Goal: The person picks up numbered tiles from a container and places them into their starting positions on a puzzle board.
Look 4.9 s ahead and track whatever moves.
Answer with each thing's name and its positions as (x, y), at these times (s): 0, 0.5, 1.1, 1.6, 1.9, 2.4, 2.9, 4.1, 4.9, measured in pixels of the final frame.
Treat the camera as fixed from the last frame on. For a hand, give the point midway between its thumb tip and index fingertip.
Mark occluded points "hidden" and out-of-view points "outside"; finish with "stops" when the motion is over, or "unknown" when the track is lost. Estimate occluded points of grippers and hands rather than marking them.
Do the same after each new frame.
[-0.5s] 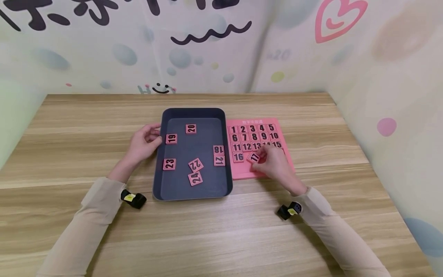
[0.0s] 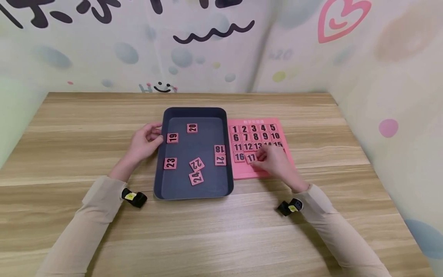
pink number 18 tile: (220, 149) (220, 149) (220, 149) (218, 148) (218, 148) (213, 141) (211, 143) (251, 146) (266, 158)
right hand: (253, 161) (254, 161) (227, 144) (212, 148) (213, 148) (206, 144) (204, 142) (250, 149) (263, 160)

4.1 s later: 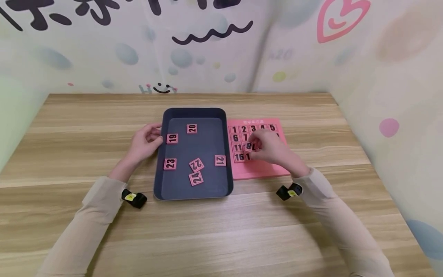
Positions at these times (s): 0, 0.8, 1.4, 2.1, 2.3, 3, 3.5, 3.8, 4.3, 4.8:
pink number 18 tile: (251, 146) (266, 159) (267, 160) (264, 158) (261, 156) stops
right hand: (249, 149) (263, 160) (266, 162) (268, 163) (265, 160) (262, 156) (230, 133) (206, 129) (179, 130) (169, 136)

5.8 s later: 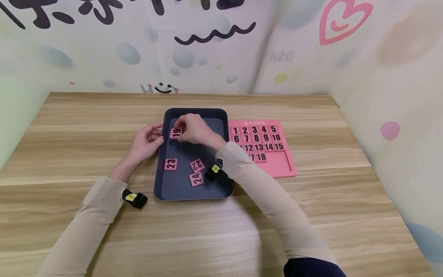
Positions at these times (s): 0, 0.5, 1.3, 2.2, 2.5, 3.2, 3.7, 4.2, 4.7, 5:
pink number 19 tile: (176, 133) (211, 129) (275, 153) (272, 157) stops
right hand: (176, 134) (211, 131) (271, 154) (275, 160) (275, 159) (233, 130) (201, 123) (193, 126) (193, 129) (196, 129)

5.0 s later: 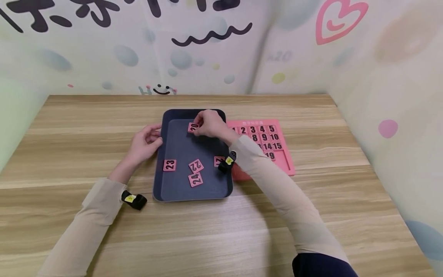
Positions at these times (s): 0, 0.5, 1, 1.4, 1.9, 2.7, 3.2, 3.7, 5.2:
pink number 20 tile: (194, 128) (239, 127) (280, 149) (283, 156) (281, 156) stops
pink number 21 tile: (219, 161) (219, 161) (219, 161) (219, 161) (219, 161) (219, 161) (219, 161) (218, 161) (210, 156)
right hand: (194, 129) (237, 131) (278, 152) (282, 159) (282, 161) (277, 155) (222, 153) (209, 159) (208, 156)

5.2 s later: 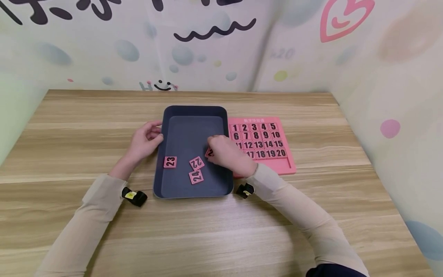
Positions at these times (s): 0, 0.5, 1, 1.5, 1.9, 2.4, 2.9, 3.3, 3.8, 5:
pink number 21 tile: (210, 153) (211, 155) (226, 153) (246, 164) (242, 165) stops
pink number 22 tile: (197, 163) (197, 163) (197, 163) (197, 163) (197, 163) (197, 163) (197, 163) (196, 163) (198, 162) (251, 153)
right hand: (208, 153) (211, 157) (226, 155) (244, 166) (243, 165) (234, 160) (206, 153) (194, 161) (197, 161) (246, 154)

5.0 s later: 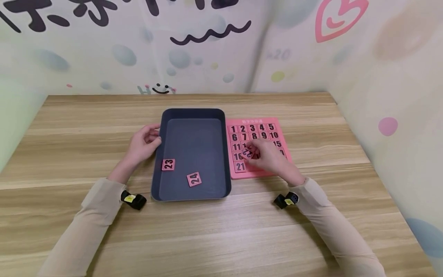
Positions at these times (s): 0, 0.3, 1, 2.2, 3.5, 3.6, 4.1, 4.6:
pink number 22 tile: (249, 154) (248, 154) (247, 154) (250, 165) hidden hidden hidden (249, 165)
right hand: (245, 155) (245, 156) (243, 155) (252, 166) (187, 153) (182, 153) (168, 159) (168, 164)

